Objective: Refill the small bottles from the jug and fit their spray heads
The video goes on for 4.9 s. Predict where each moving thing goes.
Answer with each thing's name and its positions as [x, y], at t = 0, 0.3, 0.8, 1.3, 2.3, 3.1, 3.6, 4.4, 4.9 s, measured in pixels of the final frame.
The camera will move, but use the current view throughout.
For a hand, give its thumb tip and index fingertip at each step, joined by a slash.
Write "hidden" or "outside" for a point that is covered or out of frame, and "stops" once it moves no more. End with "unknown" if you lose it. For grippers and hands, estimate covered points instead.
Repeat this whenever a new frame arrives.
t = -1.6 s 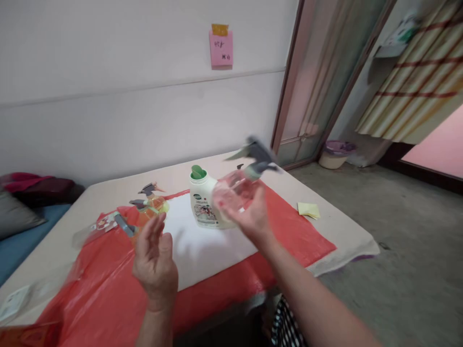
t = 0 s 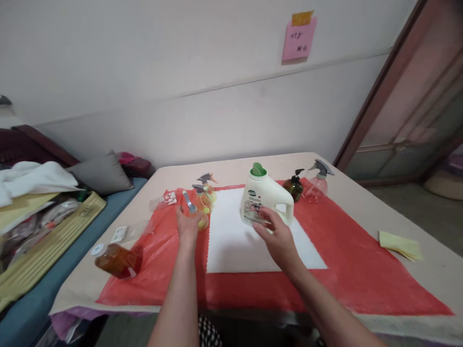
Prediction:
white detergent jug with green spout: [263, 199] [263, 199] [263, 199] [263, 199] [263, 199] [263, 199] [265, 199] [304, 213] [319, 216]
yellow translucent bottle: [200, 220] [205, 217] [238, 234] [234, 238] [237, 248] [238, 240] stops
grey spray head with tube: [188, 201] [187, 202] [197, 205] [196, 205] [189, 206] [162, 216] [168, 215] stops
left hand: [201, 212]/[184, 205] [198, 203]/[195, 205] [204, 202]/[214, 203] [204, 202]/[207, 210] [193, 201]/[199, 210] [169, 207]/[177, 210] [175, 207]/[182, 209] stops
right hand: [254, 223]/[258, 211] [246, 230]/[245, 228] [251, 222]/[235, 232] [251, 228]/[239, 223] [243, 270]/[239, 239] [238, 251]/[244, 228] [269, 203]/[273, 197] [308, 199]/[309, 193] [283, 215]/[304, 187]

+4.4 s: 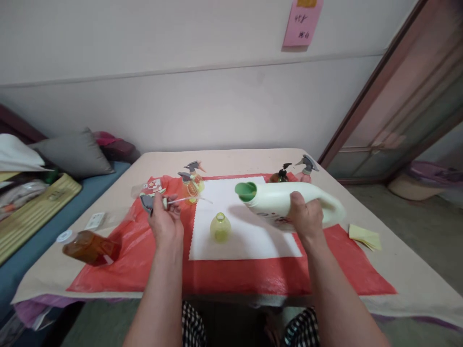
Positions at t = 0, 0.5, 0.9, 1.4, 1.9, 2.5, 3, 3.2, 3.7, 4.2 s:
white detergent jug with green spout: [288, 203] [303, 206] [301, 203] [301, 201] [304, 200] [307, 199] stops
right hand: [293, 190]/[294, 185] [268, 205]/[291, 178] [260, 208]/[278, 180] [256, 208]/[278, 177] stops

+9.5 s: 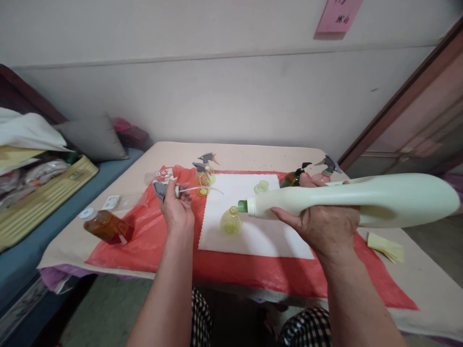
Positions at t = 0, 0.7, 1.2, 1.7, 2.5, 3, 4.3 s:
white detergent jug with green spout: [349, 199] [347, 199] [328, 202] [290, 183] [273, 188] stops
yellow translucent bottle: [231, 222] [231, 222] [231, 222] [231, 222] [231, 222] [235, 223] [237, 214]
grey spray head with tube: [161, 190] [161, 190] [162, 190] [166, 189] [192, 183] [232, 196] [207, 175]
left hand: [173, 181]/[177, 185] [172, 180]/[177, 185] [173, 181]/[177, 185] [176, 181]/[180, 185] [207, 180]/[208, 185] [244, 205]/[239, 207] [214, 178]/[220, 185]
right hand: [273, 206]/[302, 171] [272, 207]/[301, 172] [280, 202]/[298, 186] [328, 183]/[316, 172] [275, 205]/[283, 198] [231, 235]/[231, 214] [252, 202]/[237, 207]

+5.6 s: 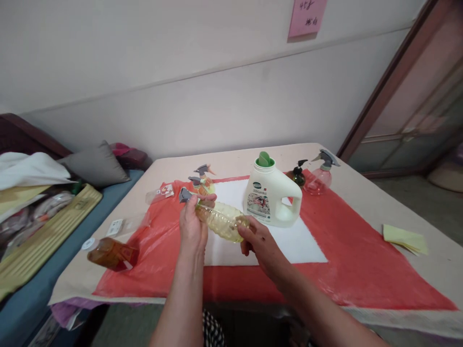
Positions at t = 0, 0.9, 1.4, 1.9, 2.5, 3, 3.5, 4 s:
yellow translucent bottle: [224, 221] [346, 190] [317, 191] [314, 193] stops
grey spray head with tube: [187, 197] [397, 160] [321, 171] [318, 174] stops
yellow translucent bottle: [201, 191] [201, 191] [201, 191] [201, 191] [201, 191] [204, 202] [215, 212] [230, 225]
grey and green spray head with tube: [195, 180] [195, 180] [195, 180] [195, 180] [195, 180] [198, 192] [191, 196] [182, 201]
left hand: [197, 193]/[203, 198] [245, 211]/[234, 196] [231, 201]/[226, 197] [241, 213]/[240, 212] [212, 189]/[205, 187] [212, 194]/[196, 188] unknown
right hand: [238, 224]/[235, 224] [306, 194]/[338, 182] [303, 195]/[316, 185] [313, 191]/[331, 183] [312, 191]/[323, 181] [264, 215]/[261, 203] [244, 224]/[238, 215] [235, 244]/[234, 211]

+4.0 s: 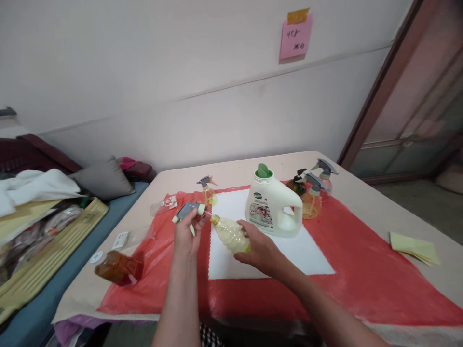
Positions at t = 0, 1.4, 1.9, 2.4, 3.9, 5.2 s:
white detergent jug with green spout: [271, 203] hidden [318, 220] [326, 217] [338, 215] [338, 214]
yellow translucent bottle: [232, 236] [239, 243] stops
grey and green spray head with tube: [186, 213] [168, 219] stops
left hand: [196, 208]/[195, 204] [176, 211]/[177, 208] stops

